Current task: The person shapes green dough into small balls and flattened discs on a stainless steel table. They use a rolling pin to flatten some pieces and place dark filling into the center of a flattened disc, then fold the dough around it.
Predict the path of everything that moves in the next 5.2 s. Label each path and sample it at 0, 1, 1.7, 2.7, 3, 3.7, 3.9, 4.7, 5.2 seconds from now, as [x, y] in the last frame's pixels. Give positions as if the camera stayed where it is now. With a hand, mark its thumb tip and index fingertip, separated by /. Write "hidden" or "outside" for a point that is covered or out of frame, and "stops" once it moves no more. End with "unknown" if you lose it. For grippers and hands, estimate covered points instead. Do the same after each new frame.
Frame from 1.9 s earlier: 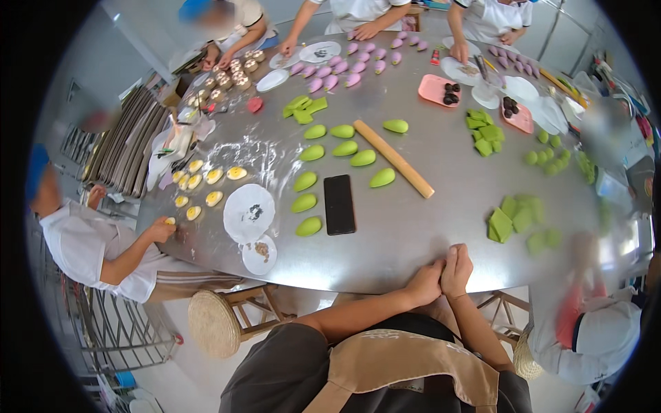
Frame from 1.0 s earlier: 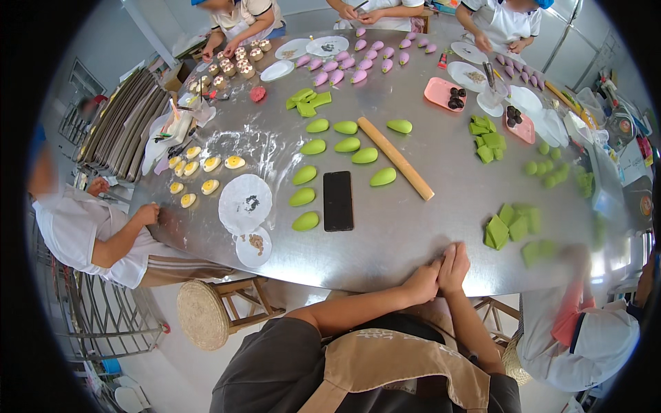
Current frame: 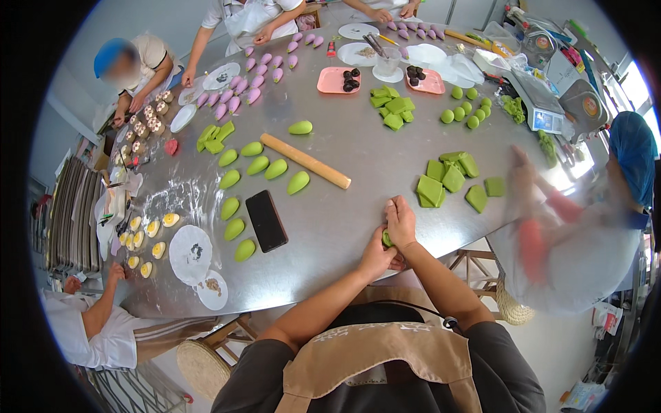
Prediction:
right hand: [389, 204]/[389, 207] [387, 220]/[385, 224] [386, 214]/[384, 219] [386, 208]/[386, 213] [386, 218]/[384, 221] [386, 213]/[384, 218] [389, 205]/[387, 209] [390, 207]/[389, 211] [389, 210]/[387, 215]

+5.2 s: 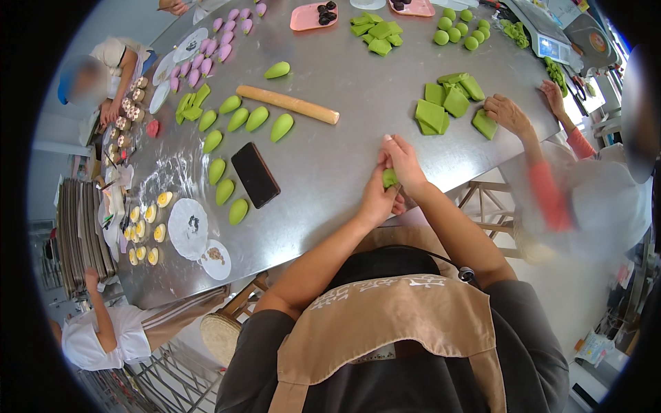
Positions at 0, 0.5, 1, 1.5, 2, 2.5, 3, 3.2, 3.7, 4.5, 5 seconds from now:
green dough ball: [389, 178] [370, 181] [350, 186] [378, 179] [372, 175] [385, 170] [410, 167] [402, 173] [373, 204] [357, 236] [313, 246]
left hand: [397, 186]/[393, 167] [399, 192]/[393, 167] [369, 215]/[347, 182] [387, 216]/[362, 174] [389, 217]/[363, 171] [405, 217]/[382, 172] [422, 210]/[410, 163] [394, 177]/[377, 152] [352, 175]/[377, 174] [312, 213]/[362, 209] [265, 226]/[321, 220]
right hand: [387, 142]/[386, 148] [394, 148]/[394, 154] [354, 156]/[354, 153] [383, 140]/[383, 138] [372, 139]/[367, 141] [394, 145]/[392, 139] [418, 147]/[416, 139] [402, 180]/[404, 161] [358, 203]/[361, 177] [339, 236]/[334, 219] [298, 246]/[292, 227]

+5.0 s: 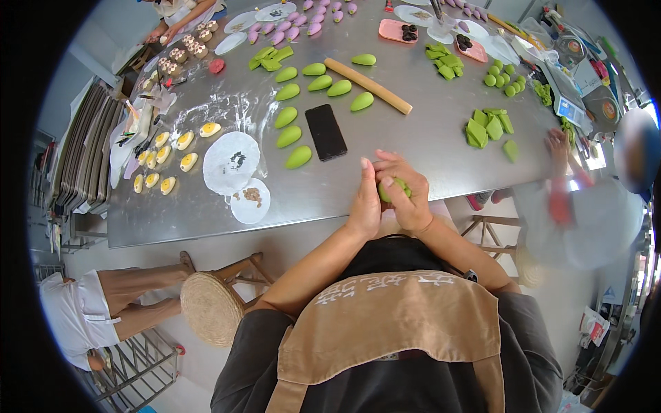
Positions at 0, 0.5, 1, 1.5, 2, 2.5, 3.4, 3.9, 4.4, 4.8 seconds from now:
green dough ball: [393, 189] [391, 194] [446, 209] [448, 188] [440, 169] [428, 170] [422, 173] [422, 164] [422, 155] [424, 155]
left hand: [357, 158]/[401, 171] [362, 158]/[400, 174] [416, 166]/[444, 185] [437, 157]/[457, 172] [422, 144]/[443, 160] [415, 144]/[432, 158] [420, 153]/[422, 165] [435, 156]/[429, 158] [409, 144]/[406, 133] [431, 135]/[421, 121]
right hand: [382, 184]/[376, 169] [381, 191]/[375, 164] [432, 197]/[425, 173] [453, 174]/[438, 160] [440, 156]/[429, 145] [434, 154]/[423, 147] [426, 180]/[429, 163] [442, 159]/[444, 146] [437, 132]/[422, 124] [442, 137]/[428, 126]

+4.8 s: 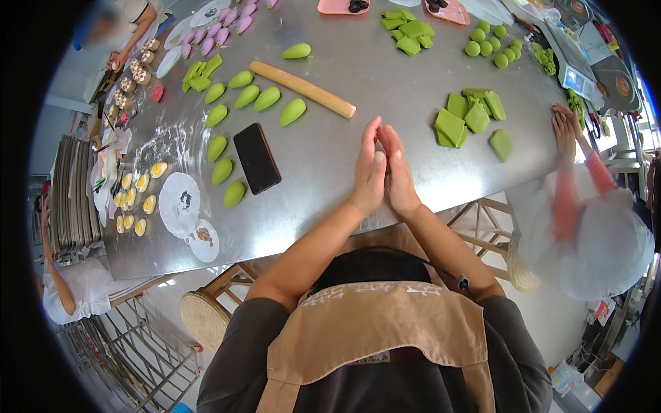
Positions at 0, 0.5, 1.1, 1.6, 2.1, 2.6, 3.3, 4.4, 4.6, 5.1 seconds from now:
green dough ball: [373, 171] [379, 168] [386, 146] [390, 90] stops
green dough piece: [450, 126] [450, 126] [450, 126] [450, 126] [448, 127] [448, 129] [440, 150] [384, 196] [381, 193] [382, 189]
left hand: [374, 153]/[370, 123] [341, 162]/[338, 136] [363, 175]/[350, 150] [364, 177]/[352, 152] [367, 175]/[355, 151] [370, 174]/[358, 152] [367, 167]/[371, 164] [391, 202]/[388, 192] stops
right hand: [394, 148]/[382, 128] [378, 181]/[379, 150] [381, 158]/[385, 130] [384, 102]/[392, 78] [442, 125]/[438, 107] [449, 130]/[445, 115] [445, 143]/[442, 139] [392, 158]/[392, 165] [383, 150]/[386, 148] [379, 146]/[383, 148]

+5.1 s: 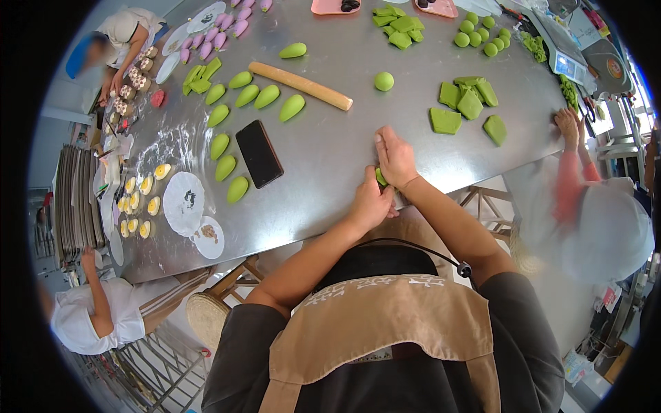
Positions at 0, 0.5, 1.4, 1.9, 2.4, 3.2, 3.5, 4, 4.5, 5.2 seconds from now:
green dough piece: [381, 177] [384, 169] [388, 170] [396, 177] hidden hidden [389, 169] hidden hidden hidden
left hand: [391, 185]/[385, 177] [398, 177]/[388, 170] [398, 176]/[394, 167] [393, 182]/[392, 167] [399, 187]/[400, 167] [398, 186]/[398, 164] [397, 180]/[393, 158] [393, 184]/[391, 160] [389, 177]/[386, 154] [391, 180]/[390, 161]
right hand: [376, 136]/[380, 138] [384, 128]/[387, 132] [387, 128]/[388, 136] [388, 139]/[387, 147] [390, 145]/[393, 154] [387, 143]/[391, 151] [388, 128]/[389, 138] [383, 145]/[385, 149] [382, 133]/[384, 137] [379, 145]/[382, 149]

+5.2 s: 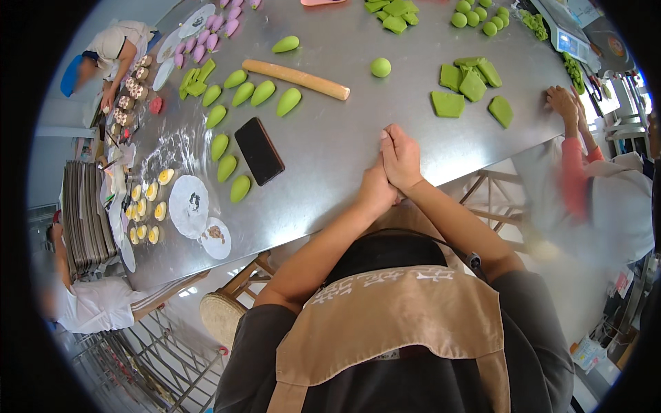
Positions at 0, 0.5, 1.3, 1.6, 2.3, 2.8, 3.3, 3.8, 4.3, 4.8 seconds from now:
green dough piece: hidden [390, 162] [389, 159] [390, 156] [391, 148] [400, 147] [364, 170] [385, 163] [374, 172] [388, 154]
left hand: [396, 170]/[393, 150] [398, 169]/[393, 146] [398, 168]/[392, 148] [401, 174]/[390, 141] [407, 194]/[388, 150] [418, 196]/[393, 149] [379, 200]/[350, 160] [396, 198]/[372, 153] [392, 204]/[363, 152] [413, 201]/[388, 154]
right hand: [380, 134]/[384, 138] [385, 119]/[389, 124] [390, 119]/[391, 122] [395, 128]/[397, 132] [402, 132]/[400, 128] [406, 114]/[401, 115] [362, 129]/[360, 125] [384, 122]/[383, 115] [371, 116]/[367, 119] [398, 130]/[395, 120]

